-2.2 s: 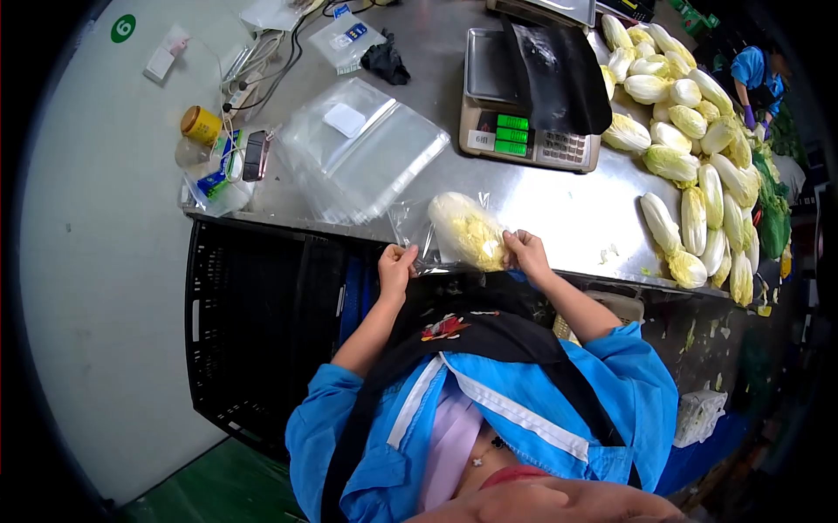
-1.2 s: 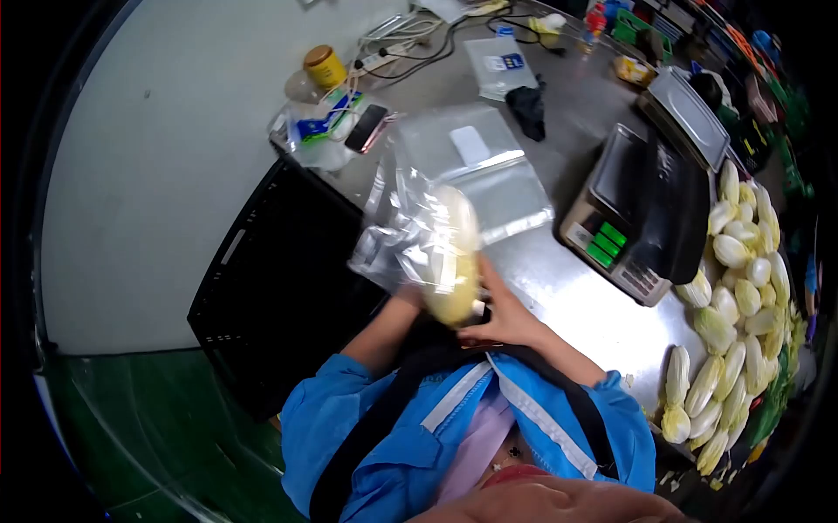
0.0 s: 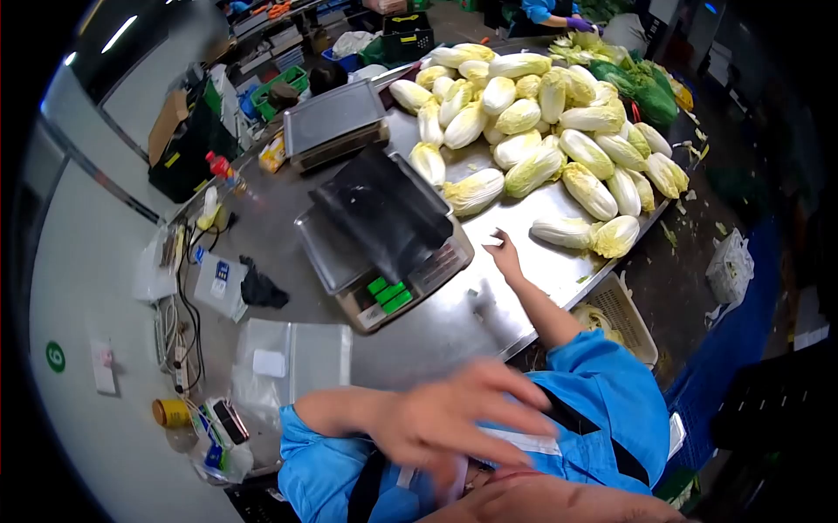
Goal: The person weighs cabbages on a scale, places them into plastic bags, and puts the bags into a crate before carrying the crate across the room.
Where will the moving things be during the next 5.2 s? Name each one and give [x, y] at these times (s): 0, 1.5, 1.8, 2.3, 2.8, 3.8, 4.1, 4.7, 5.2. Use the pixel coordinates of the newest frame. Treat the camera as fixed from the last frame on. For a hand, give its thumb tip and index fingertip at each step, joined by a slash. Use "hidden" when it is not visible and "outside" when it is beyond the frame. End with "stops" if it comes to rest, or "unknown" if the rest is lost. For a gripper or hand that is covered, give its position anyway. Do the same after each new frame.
black plastic sheet: [382, 213] [382, 213] [382, 213] [382, 213] [382, 213] [382, 213] [382, 213] [382, 213] [422, 279]
long green-tipped cabbage: [534, 170] [534, 170] [534, 170] [388, 219] [406, 223] [403, 233] [403, 233] [403, 233] [424, 280]
pale yellow cabbage: [473, 192] [473, 192] [473, 192] [473, 192] [473, 192] [484, 183] [518, 176] [394, 187] [411, 253]
left hand: [431, 497]/[510, 460] [378, 283]/[376, 279] [333, 287]/[328, 283] [399, 236]/[398, 196] [412, 237]/[416, 202] [405, 242]/[404, 235] [399, 259]/[399, 253] [397, 257]/[395, 258] [432, 288]/[426, 280]
right hand: [479, 245]/[494, 227] [507, 207]/[506, 199] [519, 255]/[516, 251] [508, 255]/[505, 252] [516, 228]/[513, 224] [488, 178]/[494, 180] [541, 171]/[508, 169] [365, 168]/[355, 138] [440, 286]/[400, 224]

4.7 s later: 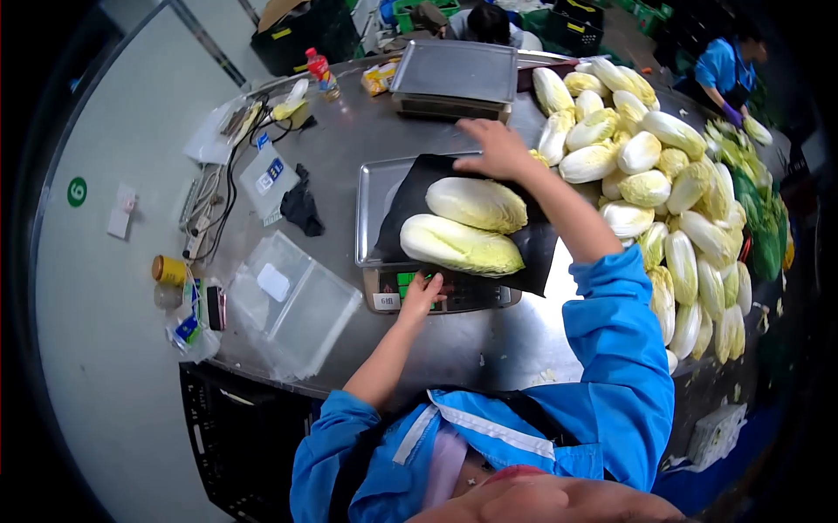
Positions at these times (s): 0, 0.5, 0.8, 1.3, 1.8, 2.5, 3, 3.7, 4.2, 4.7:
black plastic sheet: [465, 222] [452, 305] [460, 372] [424, 388] [373, 392] [356, 396] [356, 385] [342, 395] [287, 419] [280, 395]
long green-tipped cabbage: [461, 246] [450, 316] [472, 389] [420, 407] [367, 414] [355, 415] [341, 382] [326, 379] [294, 380] [318, 390]
pale yellow cabbage: [477, 204] [451, 292] [476, 386] [426, 410] [374, 421] [362, 420] [360, 389] [342, 384] [313, 397] [338, 400]
clear plastic bag: [293, 301] [293, 301] [293, 301] [283, 317] [283, 323] [290, 339] [325, 350] [333, 386] [304, 367] [332, 360]
left hand: [439, 274]/[438, 268] [450, 333]/[451, 316] [427, 414]/[429, 411] [300, 320]/[302, 319] [316, 344]/[316, 337] [279, 362]/[298, 349] [308, 358]/[333, 352] [320, 418]/[328, 425] [272, 374]/[294, 374] [267, 353]/[287, 358]
right hand: [456, 167]/[463, 123] [455, 346]/[456, 259] [468, 415]/[496, 361] [407, 431]/[445, 400] [369, 443]/[385, 423] [355, 441]/[372, 418] [354, 389]/[373, 363] [374, 417]/[387, 420] [301, 455]/[291, 435] [312, 427]/[293, 432]

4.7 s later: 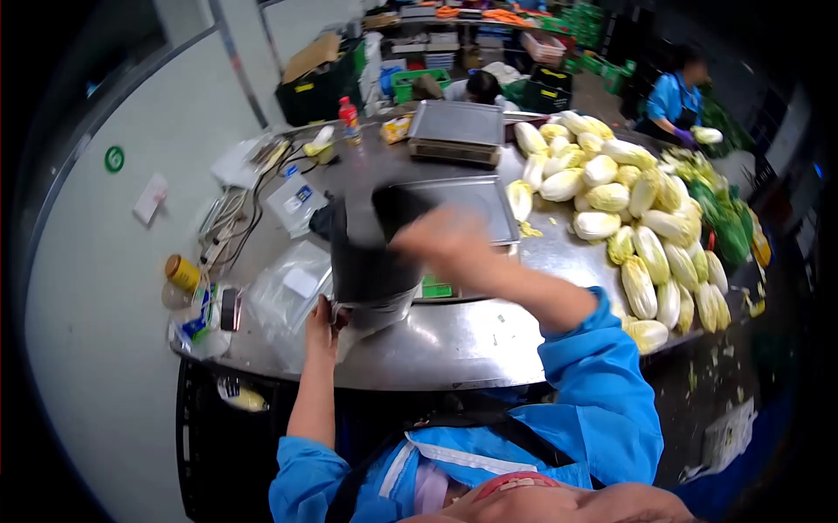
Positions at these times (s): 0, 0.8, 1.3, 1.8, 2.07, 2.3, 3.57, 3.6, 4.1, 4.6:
black plastic sheet: [373, 255] [450, 233] stops
long green-tipped cabbage: [358, 338] [379, 369] [374, 367] [382, 364] [374, 371] [376, 371] [377, 371] [377, 371] [380, 374] [389, 362]
pale yellow cabbage: [383, 336] [408, 356] [403, 359] [407, 352] [398, 360] [400, 359] [400, 359] [400, 359] [412, 365] [421, 351]
clear plastic bag: [373, 314] [391, 380] [388, 389] [399, 382] [390, 390] [392, 390] [399, 393] [399, 393] [398, 375] [406, 360]
left hand: [318, 295]/[335, 304] [388, 442]/[394, 437] [378, 430]/[387, 428] [364, 417]/[371, 415] [384, 435]/[393, 435] [385, 437]/[394, 439] [366, 443]/[375, 444] [363, 446]/[372, 445] [353, 384]/[368, 399] [384, 352]/[366, 344]
right hand: [414, 249]/[403, 244] [390, 443]/[391, 438] [404, 443]/[402, 435] [436, 474]/[437, 469] [402, 447]/[404, 443] [390, 444]/[389, 439] [560, 454]/[554, 444] [573, 454]/[564, 443] [443, 366]/[442, 383] [416, 358]/[439, 337]

